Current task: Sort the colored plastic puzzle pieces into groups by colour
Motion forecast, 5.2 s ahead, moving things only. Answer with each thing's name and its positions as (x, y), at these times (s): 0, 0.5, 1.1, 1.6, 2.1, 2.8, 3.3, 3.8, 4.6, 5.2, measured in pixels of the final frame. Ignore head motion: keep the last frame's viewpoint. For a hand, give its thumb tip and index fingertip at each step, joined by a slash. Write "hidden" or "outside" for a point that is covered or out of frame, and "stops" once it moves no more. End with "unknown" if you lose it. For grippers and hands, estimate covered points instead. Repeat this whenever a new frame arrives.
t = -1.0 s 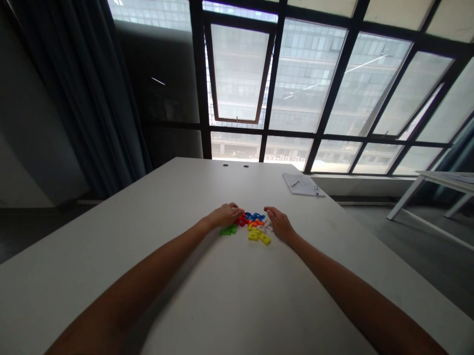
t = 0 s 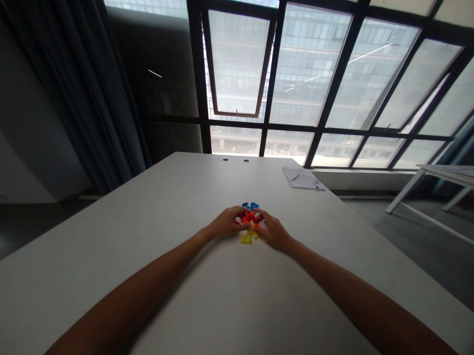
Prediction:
pile of colored plastic puzzle pieces: (250, 222) (250, 229) (246, 219) (246, 225) (245, 227) (249, 223) (243, 224) (244, 221) (235, 222) (244, 221)
left hand: (250, 226)/(252, 214) (246, 248)/(248, 220) (246, 210)/(248, 205) (234, 216)/(244, 211) (240, 246)/(244, 219) (247, 233)/(246, 210) (234, 220)/(234, 211) (240, 235)/(245, 211) (229, 243)/(227, 213) (245, 196)/(248, 196)
right hand: (253, 227)/(253, 210) (261, 243)/(253, 218) (256, 219)/(257, 204) (259, 216)/(261, 198) (262, 217)/(255, 207) (246, 215)/(241, 201) (257, 238)/(253, 211) (249, 232)/(249, 216) (240, 221)/(241, 207) (258, 206)/(257, 199)

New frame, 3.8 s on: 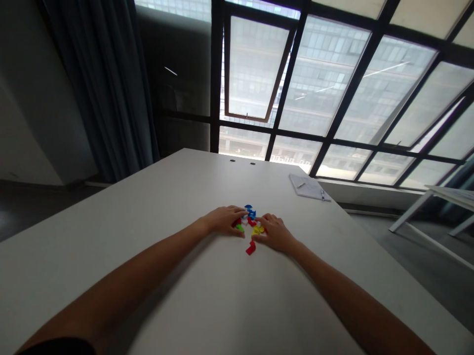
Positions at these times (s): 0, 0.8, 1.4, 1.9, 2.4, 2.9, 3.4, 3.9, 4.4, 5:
pile of colored plastic puzzle pieces: (250, 224) (240, 224) (249, 224) (247, 225) (249, 224) (253, 224) (242, 221) (235, 217) (216, 209) (191, 201)
left hand: (245, 237)/(251, 214) (234, 245)/(233, 214) (253, 199)/(254, 199) (248, 203)/(250, 202) (264, 260)/(267, 223) (251, 235)/(249, 205) (287, 239)/(279, 216) (268, 226)/(263, 214) (239, 216)/(241, 209) (210, 214)/(215, 207)
right hand: (253, 236)/(255, 220) (246, 224)/(247, 210) (265, 210)/(263, 203) (264, 222)/(265, 208) (270, 216)/(270, 207) (272, 217)/(272, 209) (285, 215)/(286, 210) (281, 216)/(280, 211) (278, 218)/(276, 214) (277, 218)/(274, 215)

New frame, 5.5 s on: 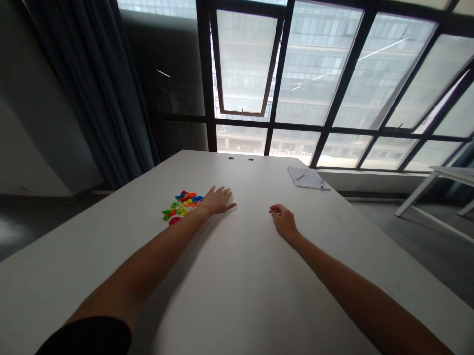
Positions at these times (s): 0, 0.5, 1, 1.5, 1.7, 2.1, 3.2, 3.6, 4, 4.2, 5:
pile of colored plastic puzzle pieces: (183, 206) (180, 206) (183, 208) (183, 208) (183, 208) (183, 208) (186, 208) (191, 213) (236, 235) stops
left hand: (235, 204)/(233, 195) (220, 206)/(217, 200) (243, 244)/(242, 215) (243, 247)/(242, 221) unknown
right hand: (273, 212)/(270, 209) (273, 211)/(269, 208) (261, 232)/(261, 214) unknown

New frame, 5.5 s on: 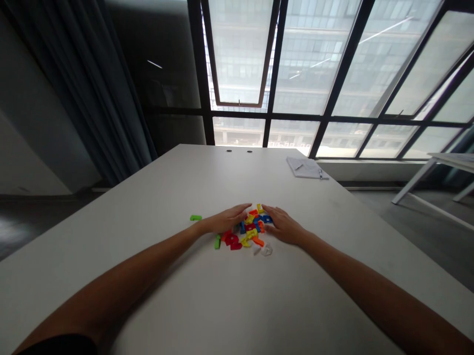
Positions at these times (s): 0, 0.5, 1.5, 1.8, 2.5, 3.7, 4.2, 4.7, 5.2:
pile of colored plastic puzzle pieces: (246, 231) (245, 231) (248, 246) stops
yellow plastic puzzle piece: hidden hidden (253, 210) (253, 207) (261, 195) (262, 187) (264, 183) stops
orange plastic puzzle piece: hidden hidden (249, 225) (249, 225) (249, 225) (249, 225) (249, 225) (250, 217) (253, 206)
left hand: (246, 212)/(252, 204) (239, 221)/(241, 209) (245, 210)/(250, 208) (256, 210)/(256, 205) (251, 210)/(252, 195) (239, 208)/(241, 210) (247, 216)/(249, 217) (251, 213)/(251, 213) (253, 210)/(251, 200)
right hand: (263, 226)/(261, 206) (257, 227)/(253, 212) (256, 209)/(254, 208) (255, 209)/(257, 205) (268, 197)/(268, 193) (261, 194)/(263, 189) (265, 202)/(262, 201) (257, 209)/(254, 212) (256, 210)/(257, 205)

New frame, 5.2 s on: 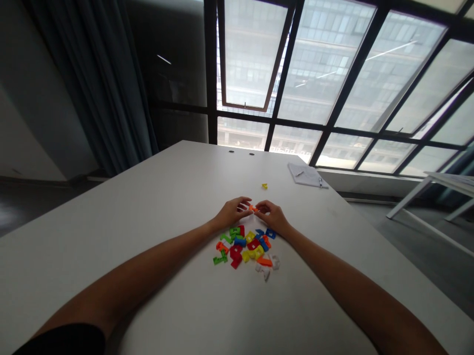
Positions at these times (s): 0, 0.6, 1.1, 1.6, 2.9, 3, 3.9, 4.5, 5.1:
orange plastic puzzle piece: (253, 209) (264, 199) stops
red plastic puzzle piece: (242, 230) (242, 230) (242, 230) (242, 232) (250, 208) (249, 208) (238, 188) (236, 183) (236, 183)
left hand: (253, 213)/(251, 203) (247, 209)/(248, 204) (250, 213)/(250, 211) (238, 227)/(247, 227) (248, 207)/(248, 206) (245, 206)/(244, 205) (242, 199)/(242, 194) (238, 201)/(238, 196) (240, 233)/(245, 226)
right hand: (255, 213)/(257, 208) (270, 202)/(267, 200) (271, 206)/(270, 196) (259, 215)/(253, 211) (252, 214)/(255, 215) (253, 214)/(255, 213) (258, 212)/(256, 214) stops

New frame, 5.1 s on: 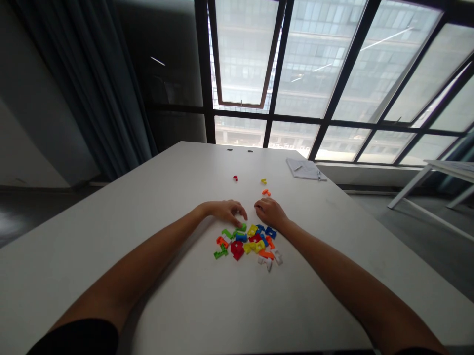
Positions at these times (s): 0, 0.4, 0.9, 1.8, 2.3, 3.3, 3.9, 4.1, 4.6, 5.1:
green plastic puzzle piece: (241, 228) (247, 211) (252, 210) (234, 197) (235, 193) stops
yellow plastic puzzle piece: (253, 230) (253, 230) (253, 230) (253, 230) (252, 232) (252, 205) (266, 190) (284, 197) (271, 184) (267, 181)
left hand: (241, 226)/(246, 220) (249, 218)/(248, 207) (248, 216)/(248, 208) (235, 199)/(233, 192) (240, 204)/(241, 204) (249, 209)/(248, 207) (246, 208)/(249, 202) (245, 209)/(249, 206) (245, 209)/(248, 209) (249, 215)/(256, 212)
right hand: (257, 208)/(255, 209) (253, 214)/(249, 206) (252, 214)/(249, 204) (256, 211)/(252, 210) (253, 232)/(249, 229) (254, 207)/(256, 201) (269, 196)/(269, 193) (284, 197)/(285, 194) (274, 189)/(271, 182) (276, 198)/(275, 197)

